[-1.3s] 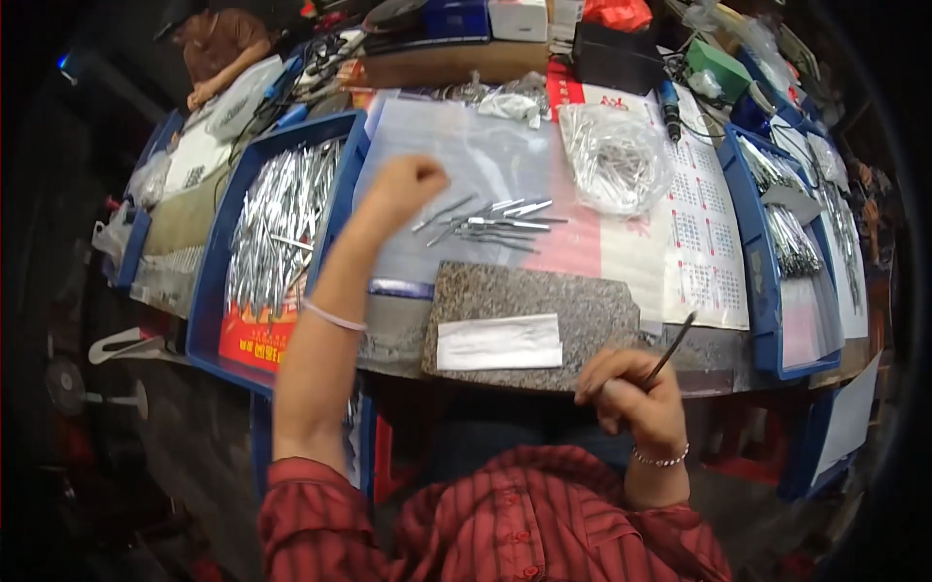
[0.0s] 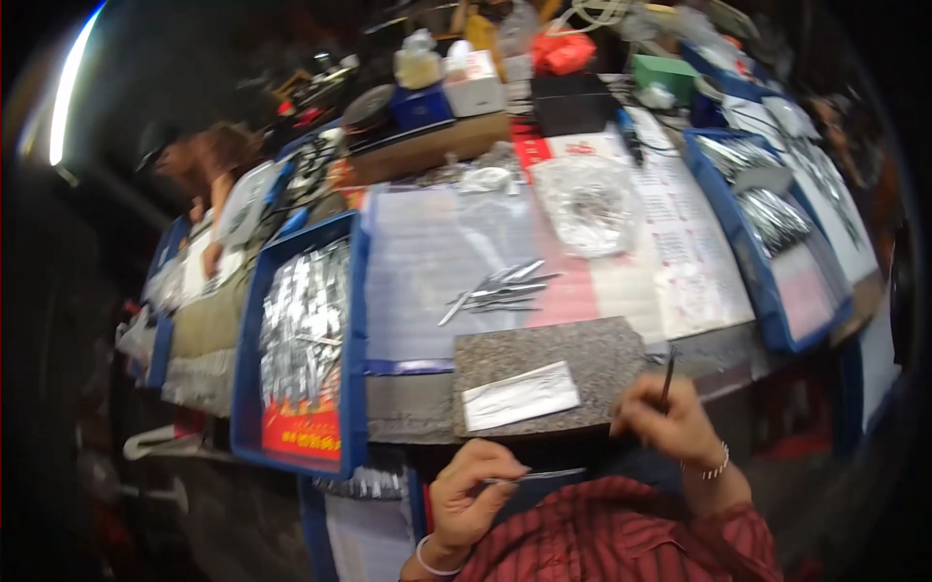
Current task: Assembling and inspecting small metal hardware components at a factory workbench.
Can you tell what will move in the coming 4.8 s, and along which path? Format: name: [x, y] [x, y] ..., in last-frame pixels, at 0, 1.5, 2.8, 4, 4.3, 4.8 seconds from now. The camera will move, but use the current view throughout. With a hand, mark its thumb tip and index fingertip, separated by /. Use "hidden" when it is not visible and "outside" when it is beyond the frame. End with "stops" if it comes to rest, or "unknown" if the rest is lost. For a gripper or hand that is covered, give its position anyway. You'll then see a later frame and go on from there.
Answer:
dark-handled metal hand tool: [667, 386] [641, 341] [601, 513] [600, 437] [555, 409] [522, 422]
slim silver metal piece: [536, 476] [547, 472] [538, 472] [526, 418] [512, 421] [506, 425]
left hand: [516, 482]/[517, 469] [520, 459]/[529, 448] [514, 465]/[523, 457] [502, 430]/[504, 417] [486, 431]/[484, 420] [478, 436]/[476, 423]
right hand: [622, 409]/[619, 413] [585, 380]/[583, 372] [570, 484]/[553, 472] [547, 442]/[544, 408] [514, 425]/[518, 409] [492, 443]/[495, 419]

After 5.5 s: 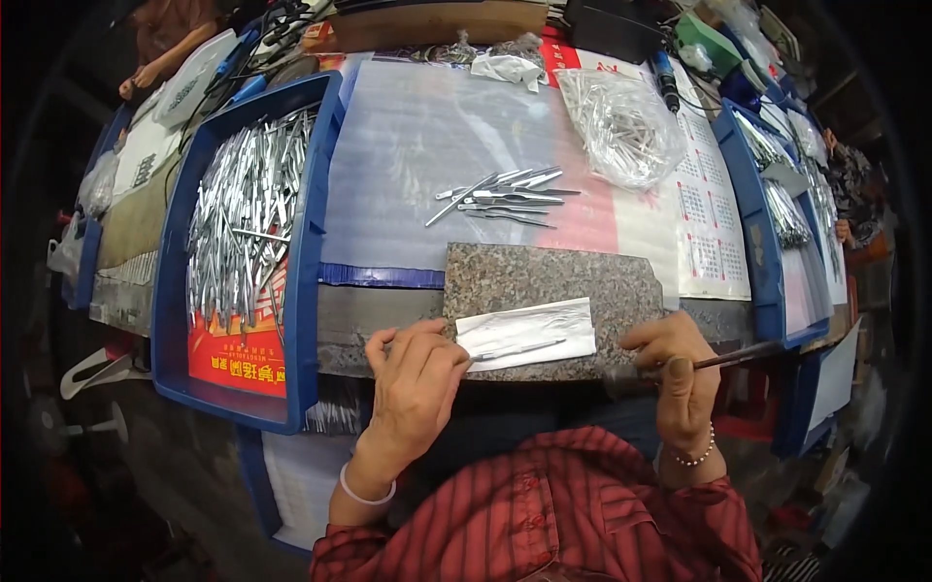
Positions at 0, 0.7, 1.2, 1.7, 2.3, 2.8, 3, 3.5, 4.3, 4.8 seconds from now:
dark-handled metal hand tool: [696, 365] [626, 373] [602, 386] [555, 411] [534, 428] [516, 442] [558, 440] [543, 432] [596, 117] [658, 283]
slim silver metal piece: [515, 351] [534, 422] [509, 433] [487, 450] hidden hidden hidden hidden hidden hidden
slim silver metal piece: [459, 199] [459, 199] [459, 199] [459, 199] [459, 199] [459, 199] [467, 182] [479, 259] [500, 432] [538, 401]
left hand: [460, 366]/[461, 361] [471, 443]/[472, 438] [464, 450]/[461, 446] [460, 463]/[461, 455] [321, 417]/[316, 416] [448, 339]/[449, 321] [467, 187]/[460, 174] [442, 170]/[430, 169] [497, 427]/[510, 417] [536, 392]/[551, 375]
right hand: [661, 355]/[634, 358] [606, 378]/[576, 385] [558, 416]/[550, 410] [519, 437]/[512, 430] [502, 452]/[496, 441] [527, 462]/[519, 446] [555, 458]/[545, 444] [557, 448]/[545, 433] [614, 137]/[609, 135] [615, 335]/[602, 297]

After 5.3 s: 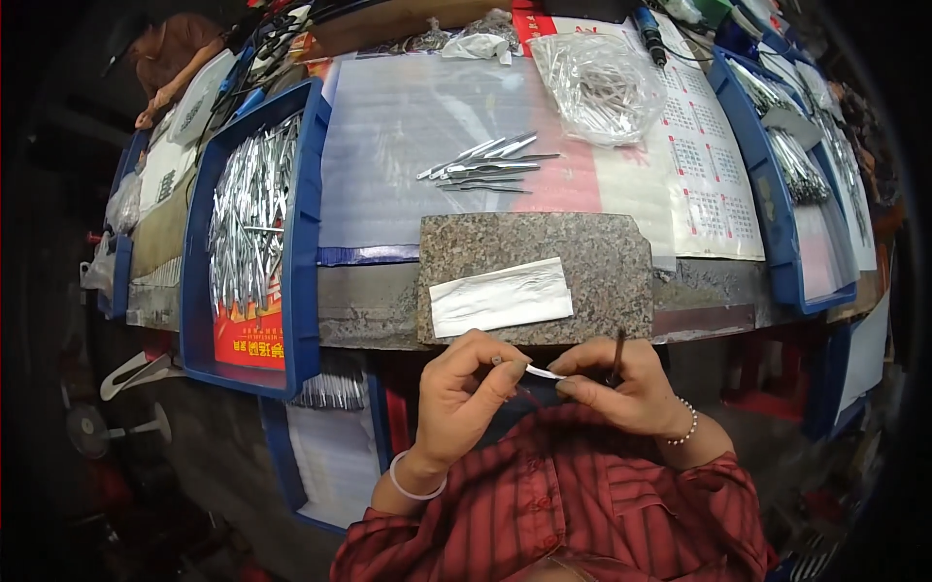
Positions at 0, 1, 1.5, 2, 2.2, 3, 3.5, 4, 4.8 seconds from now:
dark-handled metal hand tool: [617, 361] [588, 460] [738, 491] [685, 442] [653, 413] [637, 309] [556, 316] [518, 359] [668, 310]
slim silver metal piece: [524, 372] [520, 391] [503, 317] [520, 311] [521, 317] [518, 318] [492, 322] [494, 320] [498, 316]
small thin shiny strip: [543, 372] [523, 393] hidden hidden hidden hidden hidden hidden hidden
left hand: [514, 365]/[522, 357] [502, 379]/[514, 371] [462, 332]/[462, 327] [477, 324]/[477, 312] [479, 328]/[479, 314] [479, 330]/[481, 316] [459, 330]/[457, 316] [456, 334]/[457, 319] [440, 336]/[439, 328]
right hand: [564, 386]/[555, 370] [551, 413]/[538, 397] outside/[768, 573] unknown

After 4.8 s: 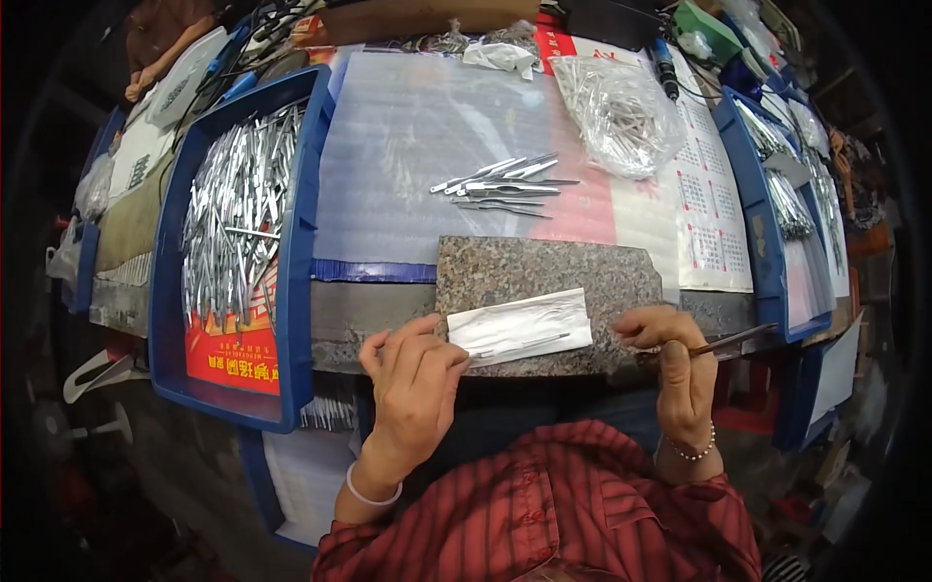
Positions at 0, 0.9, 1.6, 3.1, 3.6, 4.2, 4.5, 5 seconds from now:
dark-handled metal hand tool: [696, 351] [620, 393] [583, 402] [595, 367] [662, 391] [606, 434] [625, 428] [623, 400]
slim silver metal piece: [518, 346] [525, 438] [506, 441] [505, 349] [392, 412] hidden hidden hidden
left hand: [457, 365]/[460, 358] [473, 451]/[476, 445] [474, 450]/[477, 442] [480, 363]/[479, 353] [358, 443]/[354, 441] outside/[339, 557] unknown
right hand: [662, 340]/[629, 330] [570, 423]/[563, 418] [536, 431]/[531, 425] [547, 370]/[535, 350] [653, 389]/[613, 379] [564, 442]/[544, 440] [583, 434]/[570, 434] [585, 417]/[580, 408]

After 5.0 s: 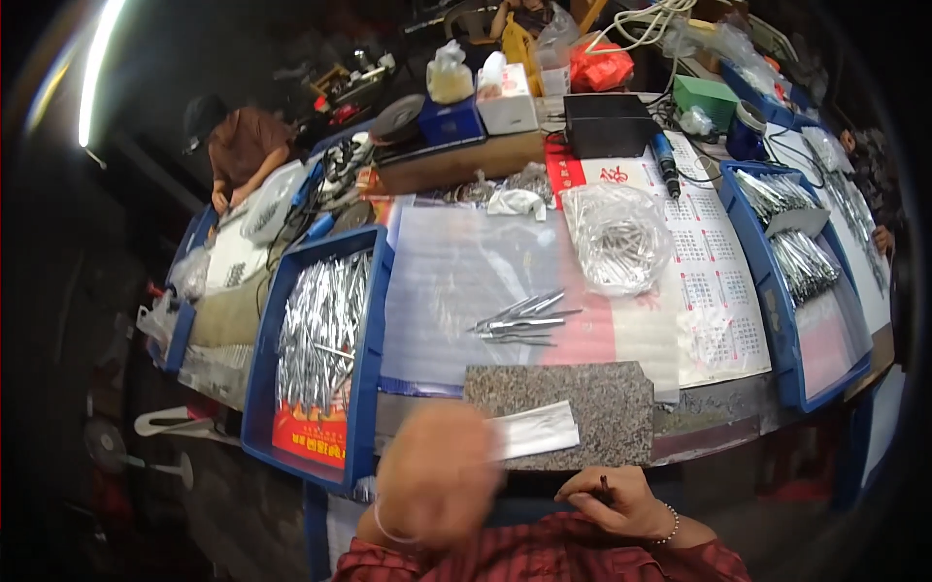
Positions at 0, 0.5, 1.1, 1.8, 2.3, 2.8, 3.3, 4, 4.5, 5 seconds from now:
dark-handled metal hand tool: [604, 489] [557, 487] [631, 464] [630, 260] [611, 229] [617, 223] [670, 306] [616, 496] [584, 528] [570, 536]
slim silver metal piece: hidden hidden hidden [496, 504] [505, 502] [510, 509] [524, 509] [541, 498] [530, 492] [523, 497]
small thin shiny strip: hidden hidden hidden hidden hidden hidden [621, 339] [544, 483] [529, 489] [522, 495]
left hand: [486, 450]/[493, 439] [506, 312]/[493, 312] [568, 499]/[570, 495] [476, 501]/[484, 490] [493, 492]/[502, 484] [498, 501]/[506, 493] [512, 501]/[520, 494] [508, 479]/[527, 471] [504, 478]/[526, 472] [502, 481]/[522, 477]
right hand: [568, 501]/[564, 494] [557, 506]/[549, 497] [582, 499]/[575, 477] [616, 291]/[621, 286] [625, 251]/[628, 250] [628, 244]/[632, 240] [628, 316]/[626, 308] [574, 493]/[567, 481] [559, 511]/[544, 495] [547, 523]/[536, 506]

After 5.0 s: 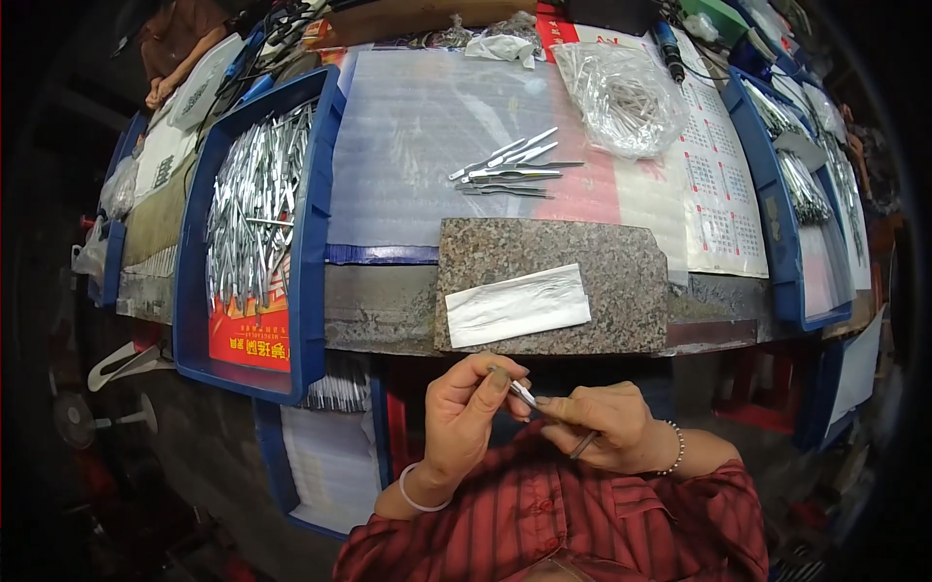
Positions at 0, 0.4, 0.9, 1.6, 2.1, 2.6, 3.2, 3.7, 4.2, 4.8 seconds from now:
dark-handled metal hand tool: [585, 442] [606, 445] [631, 324] [628, 385] [523, 367] [543, 328] [658, 321] [609, 350] [599, 369] [540, 398]
slim silver metal piece: [524, 394] [538, 391] [522, 324] [520, 327] [502, 327] [483, 326] [507, 327] [517, 392] [503, 411] [478, 433]
left hand: [498, 373]/[520, 367] [511, 391]/[522, 377] [488, 340]/[492, 320] [485, 345]/[492, 328] [463, 345]/[462, 329] [459, 340]/[462, 325] [450, 343]/[451, 334] [452, 409]/[448, 407] [457, 426]/[453, 423] [450, 445]/[456, 436]
right hand: [552, 426]/[542, 405] [574, 409]/[567, 396] [611, 333]/[589, 305] [549, 397]/[554, 343] [455, 358]/[486, 341] [477, 340]/[492, 317] [616, 308]/[602, 317] [589, 348]/[556, 358] [550, 395]/[544, 388] [507, 423]/[503, 411]

